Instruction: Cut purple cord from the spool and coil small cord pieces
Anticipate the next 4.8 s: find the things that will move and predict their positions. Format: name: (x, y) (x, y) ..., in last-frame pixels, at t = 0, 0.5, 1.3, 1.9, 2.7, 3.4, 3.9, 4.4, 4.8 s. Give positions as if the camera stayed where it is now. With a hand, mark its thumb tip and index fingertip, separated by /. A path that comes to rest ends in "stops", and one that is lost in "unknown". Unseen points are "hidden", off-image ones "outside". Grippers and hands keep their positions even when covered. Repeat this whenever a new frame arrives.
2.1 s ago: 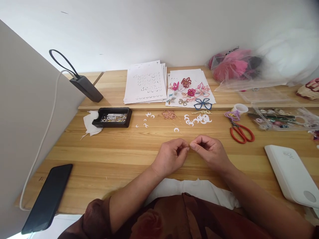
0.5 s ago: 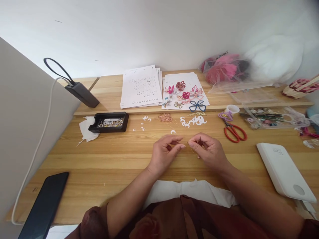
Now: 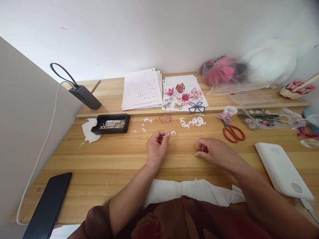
white paper crescent: (173, 133) (173, 133) (173, 133) (173, 133) (172, 140) (154, 151) (112, 208) (105, 220) (129, 191)
left hand: (170, 133)/(169, 136) (169, 133)/(167, 135) (170, 133)/(168, 135) (167, 132)/(166, 134) (169, 134)/(168, 134) (152, 151)/(147, 149) (111, 207)/(97, 229) (109, 215)/(105, 229) (129, 190)/(125, 196)
right hand: (198, 152)/(201, 153) (211, 140)/(213, 143) (215, 147)/(214, 146) (178, 138)/(174, 135) (184, 141)/(176, 138) (184, 142)/(179, 141) stops

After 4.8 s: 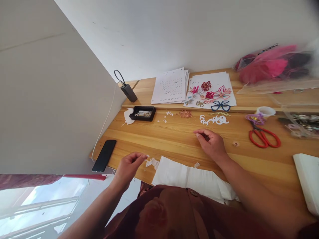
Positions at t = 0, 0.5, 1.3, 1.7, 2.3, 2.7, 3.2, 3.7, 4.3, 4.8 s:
white paper crescent: (148, 156) (200, 128) (196, 130) stops
thin gold cord: hidden (200, 127) (195, 132) stops
left hand: (148, 155)/(145, 160) (200, 126)/(196, 132) (197, 132)/(194, 135) (197, 132)/(194, 136) (194, 132)/(196, 125) (194, 131)/(196, 131) (194, 133)/(198, 132) (191, 130)/(192, 124) (191, 131)/(195, 130) (193, 133)/(196, 133)
right hand: (197, 134)/(194, 133) (204, 127)/(200, 131) (195, 130)/(197, 132) (196, 130)/(199, 133) (198, 130)/(200, 133) (196, 130)/(198, 133) (195, 130)/(198, 134) (196, 129)/(199, 134) (196, 133)/(197, 135) (199, 133)/(196, 134)

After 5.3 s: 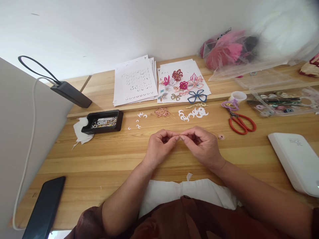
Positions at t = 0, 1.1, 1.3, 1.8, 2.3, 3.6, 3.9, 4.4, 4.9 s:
right hand: (183, 135)/(182, 135) (184, 133)/(184, 135) (183, 133)/(184, 136) (183, 135)/(182, 135) (184, 135)/(183, 137) (183, 134)/(183, 136) (183, 135)/(181, 136) (182, 136)/(179, 136) (188, 128)/(183, 129)

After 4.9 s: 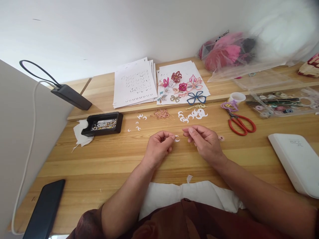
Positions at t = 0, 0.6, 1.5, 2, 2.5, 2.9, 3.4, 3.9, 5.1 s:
white paper crescent: (177, 140) (179, 140) (183, 137) (182, 138) (182, 138) (180, 139) (177, 137) (172, 133) (171, 133)
thin gold cord: (179, 135) (178, 138) (181, 140) (182, 141) (182, 141) (180, 140) (180, 137) (178, 135) (178, 134)
left hand: (177, 136)/(174, 139) (179, 137)/(176, 141) (183, 141)/(182, 139) (185, 143)/(180, 141) (185, 142)/(179, 140) (183, 138)/(177, 140) (180, 136)/(173, 137) (171, 132)/(168, 134) (173, 131)/(168, 134)
right hand: (187, 129)/(183, 130) (180, 137)/(179, 138) (182, 133)/(187, 136) (181, 135)/(186, 138) (181, 135)/(186, 139) (179, 137)/(184, 141) (181, 133)/(182, 138) (185, 129)/(183, 132) (191, 124)/(184, 131)

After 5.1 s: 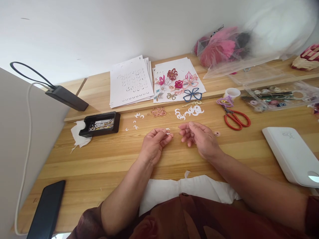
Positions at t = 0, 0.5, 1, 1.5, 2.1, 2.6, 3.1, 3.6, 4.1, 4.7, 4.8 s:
white paper crescent: (168, 131) (174, 134) (175, 134) (175, 134) (174, 134) (175, 136) stops
left hand: (169, 129)/(165, 131) (176, 132)/(171, 135) (177, 132)/(172, 135) (176, 132)/(172, 135) (176, 132)/(172, 135) (171, 128)/(174, 134) (173, 130)/(174, 131) (179, 136)/(178, 135) (176, 137)/(175, 139) stops
right hand: (187, 121)/(180, 128) (177, 132)/(179, 135) (176, 133)/(177, 135) (176, 133)/(175, 135) (175, 136)/(174, 135) (176, 135)/(178, 139) (175, 136)/(178, 141) (177, 136)/(179, 140) (177, 137)/(178, 140) (175, 136)/(177, 137) (176, 135)/(178, 138)

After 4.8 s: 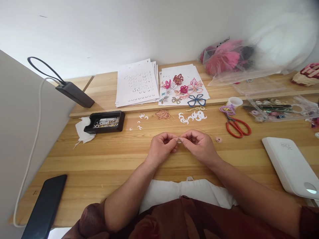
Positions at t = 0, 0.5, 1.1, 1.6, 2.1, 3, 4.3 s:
white paper crescent: (179, 141) (178, 140) (186, 149) (182, 145) (181, 143) (184, 146) (186, 147)
thin gold cord: (179, 138) (178, 137) (183, 142) (183, 141) (183, 141) (183, 144) (185, 144)
left hand: (180, 138)/(177, 141) (180, 137)/(175, 140) (185, 147)/(184, 148) (183, 142)/(181, 144) (182, 141)/(179, 142) (185, 143)/(182, 144) (190, 146)/(185, 145)
right hand: (180, 138)/(181, 141) (179, 137)/(181, 139) (174, 125)/(174, 127) (185, 140)/(187, 143) (189, 142)/(187, 144) (187, 142)/(183, 143) (187, 143)/(188, 146)

